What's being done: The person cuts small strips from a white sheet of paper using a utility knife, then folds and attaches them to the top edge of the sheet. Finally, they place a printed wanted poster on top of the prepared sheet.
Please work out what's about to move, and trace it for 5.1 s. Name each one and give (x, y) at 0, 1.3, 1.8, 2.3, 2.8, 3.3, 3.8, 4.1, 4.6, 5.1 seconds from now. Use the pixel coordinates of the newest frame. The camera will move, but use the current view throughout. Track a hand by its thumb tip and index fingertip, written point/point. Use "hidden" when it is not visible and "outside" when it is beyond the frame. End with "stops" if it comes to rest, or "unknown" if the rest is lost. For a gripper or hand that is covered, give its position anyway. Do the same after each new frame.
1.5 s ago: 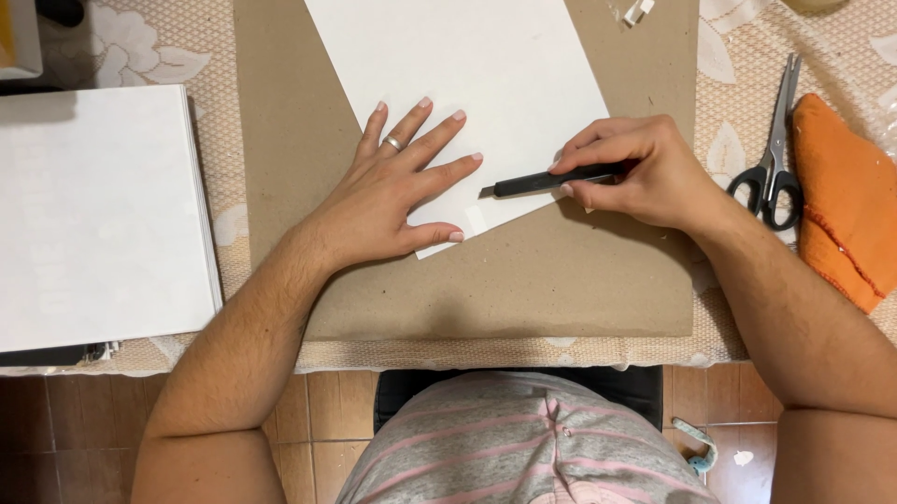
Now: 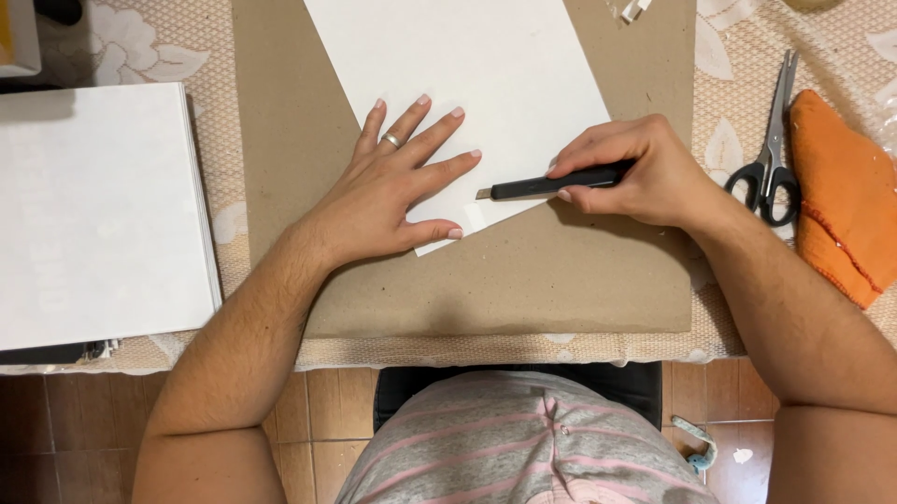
black and red utility knife: (561, 182) (560, 188) (560, 184) (557, 189) (560, 179) (623, 77) stops
right hand: (562, 194)/(549, 175) (560, 202)/(549, 184) (564, 198)/(551, 180) (558, 204)/(545, 185) (564, 198)/(555, 176) (530, 172)/(526, 139) (483, 212)/(467, 150) (495, 196)/(467, 147) (478, 217)/(477, 180) (489, 208)/(479, 198)

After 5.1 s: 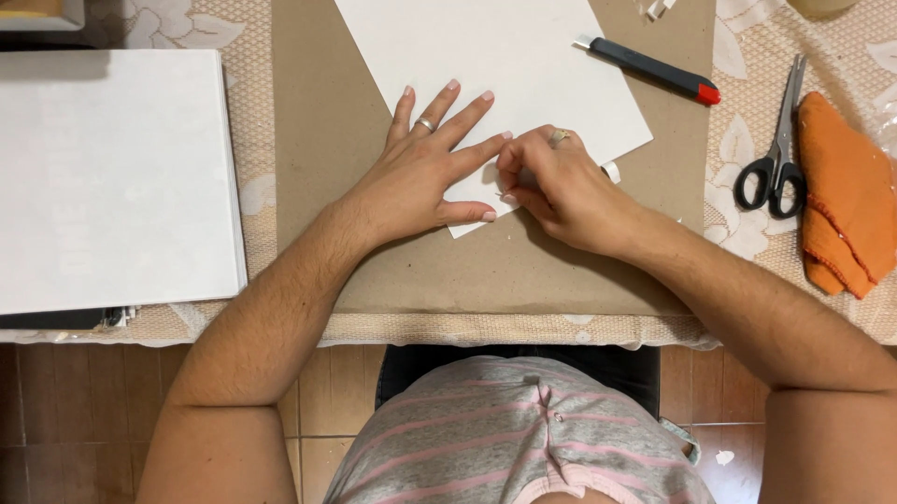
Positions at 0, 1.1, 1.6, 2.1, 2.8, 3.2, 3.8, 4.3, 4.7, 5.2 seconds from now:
white paper sheet: (492, 70) (492, 70) (492, 70) (492, 70) (492, 70) (492, 70) (492, 70) (511, 48) (509, 43) outside
small white strip: (505, 197) (506, 201) (507, 199) (508, 206) (514, 210) (515, 213) (519, 214) (530, 197) (542, 200) outside
small white strip: (612, 172) (612, 172) (612, 172) (612, 172) (612, 172) (612, 172) (612, 172) (630, 168) (649, 163) (610, 58)
right hand: (519, 187)/(513, 175) (510, 205)/(525, 160) (506, 208)/(513, 172) (509, 210)/(515, 170) (514, 223)/(540, 193) (515, 227)/(543, 201) (520, 237)/(550, 219) (535, 220)/(542, 213) (686, 97)/(697, 55) (700, 42)/outside

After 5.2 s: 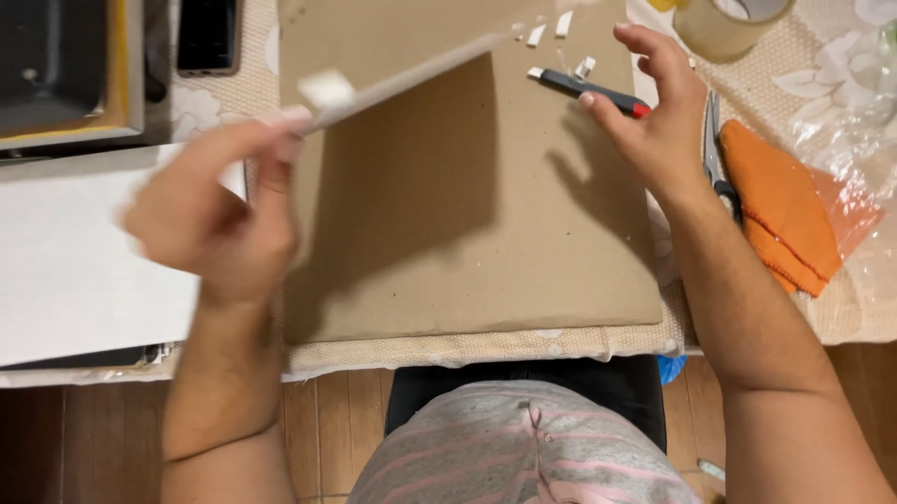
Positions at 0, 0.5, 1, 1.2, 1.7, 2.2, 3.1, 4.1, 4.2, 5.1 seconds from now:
white paper sheet: (413, 63) (448, 210) (447, 210) (436, 177) (450, 229) stops
small white strip: (327, 91) (358, 59) (371, 77) (375, 84) (384, 99) stops
small white strip: (519, 115) (476, 40) (465, 61) (468, 67) (475, 81) (467, 76) (469, 92) (471, 102) (469, 99) (473, 109)
left hand: (275, 145)/(296, 134) (325, 100)/(306, 86) (349, 113)/(341, 106) (319, 91)/(311, 79) (362, 128)/(352, 117) (496, 148)/(468, 101) (496, 146)/(470, 109) (496, 149)/(463, 101) (495, 151)/(456, 90) (494, 166)/(452, 85)
right hand: (595, 96)/(611, 44) (511, 68)/(533, 53) (487, 93)/(487, 67) (519, 124)/(507, 139) (497, 100)/(500, 77) (493, 86)/(488, 75) (478, 90)/(475, 93) (477, 106)/(472, 104) stops

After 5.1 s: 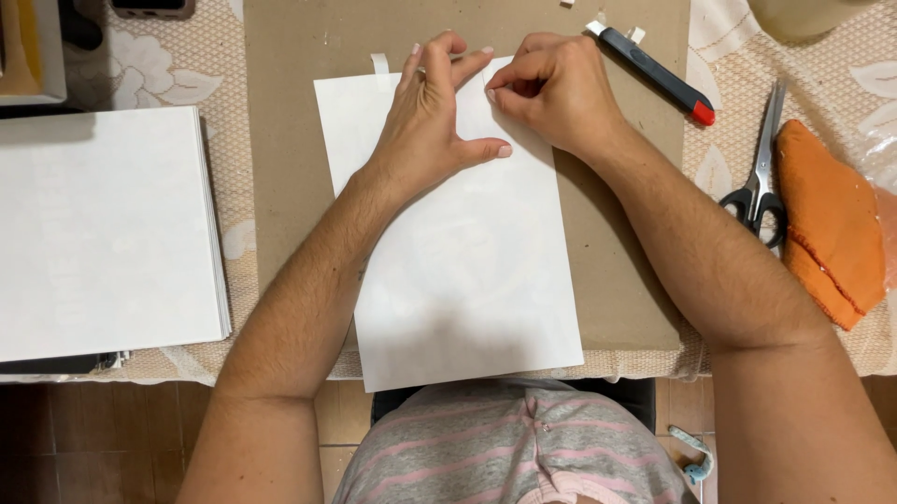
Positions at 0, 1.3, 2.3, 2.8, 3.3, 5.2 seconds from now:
left hand: (509, 159)/(466, 56) (510, 155)/(469, 68) (510, 155)/(472, 70) (510, 154)/(463, 26) (506, 154)/(476, 51) (507, 151)/(460, 23)
right hand: (494, 88)/(489, 87) (507, 98)/(491, 97) (505, 116)/(495, 110) (504, 108)/(492, 105) (505, 119)/(505, 117) unknown

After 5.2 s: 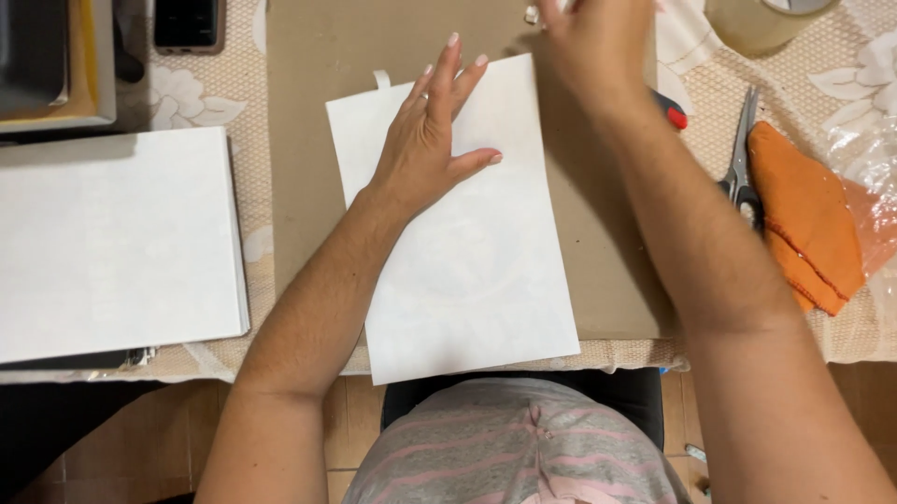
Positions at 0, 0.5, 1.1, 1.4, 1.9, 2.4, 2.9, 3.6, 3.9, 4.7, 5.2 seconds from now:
small white strip: (383, 80) (376, 82) (368, 85) (372, 81) (373, 101) (378, 108) (383, 109) (387, 112) stops
left hand: (500, 156)/(452, 43) (470, 146)/(394, 37) (416, 159)/(337, 65) (416, 161)/(343, 68) (415, 158)/(341, 68) (416, 158)/(344, 68) (368, 118)/(344, 59) (387, 86)/(369, 84) stops

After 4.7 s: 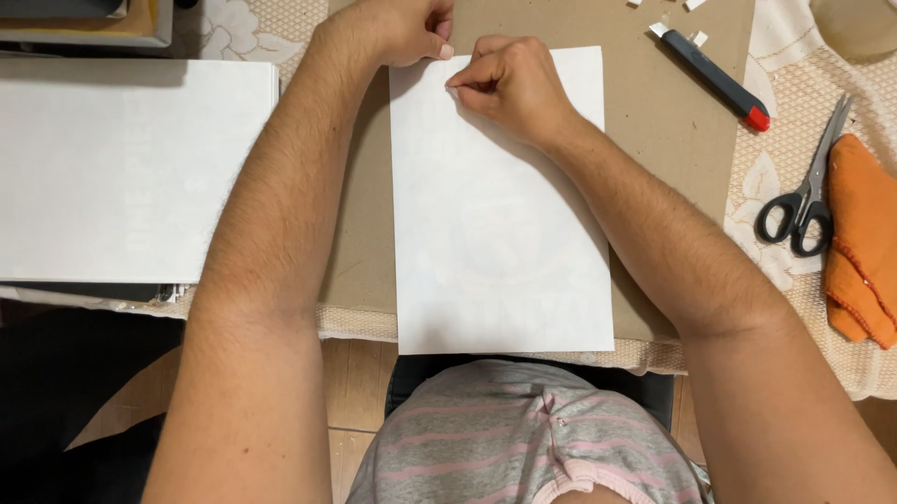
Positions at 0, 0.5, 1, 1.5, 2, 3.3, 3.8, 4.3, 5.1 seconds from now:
small white strip: (453, 78) (452, 84) (453, 88) (452, 89) (450, 82) (486, 67) hidden hidden hidden
left hand: (447, 55)/(436, 50) (449, 55)/(435, 49) (449, 55)/(436, 50) (446, 49)/(437, 49) (465, 53)/(434, 53) (455, 65)/(440, 45) (451, 62)/(432, 46) (448, 66)/(430, 48) (424, 77)/(411, 70)
right hand: (450, 89)/(444, 86) (454, 94)/(445, 92) (463, 100)/(446, 101) (460, 107)/(446, 108) (456, 101)/(442, 101) (499, 75)/(495, 74) unknown

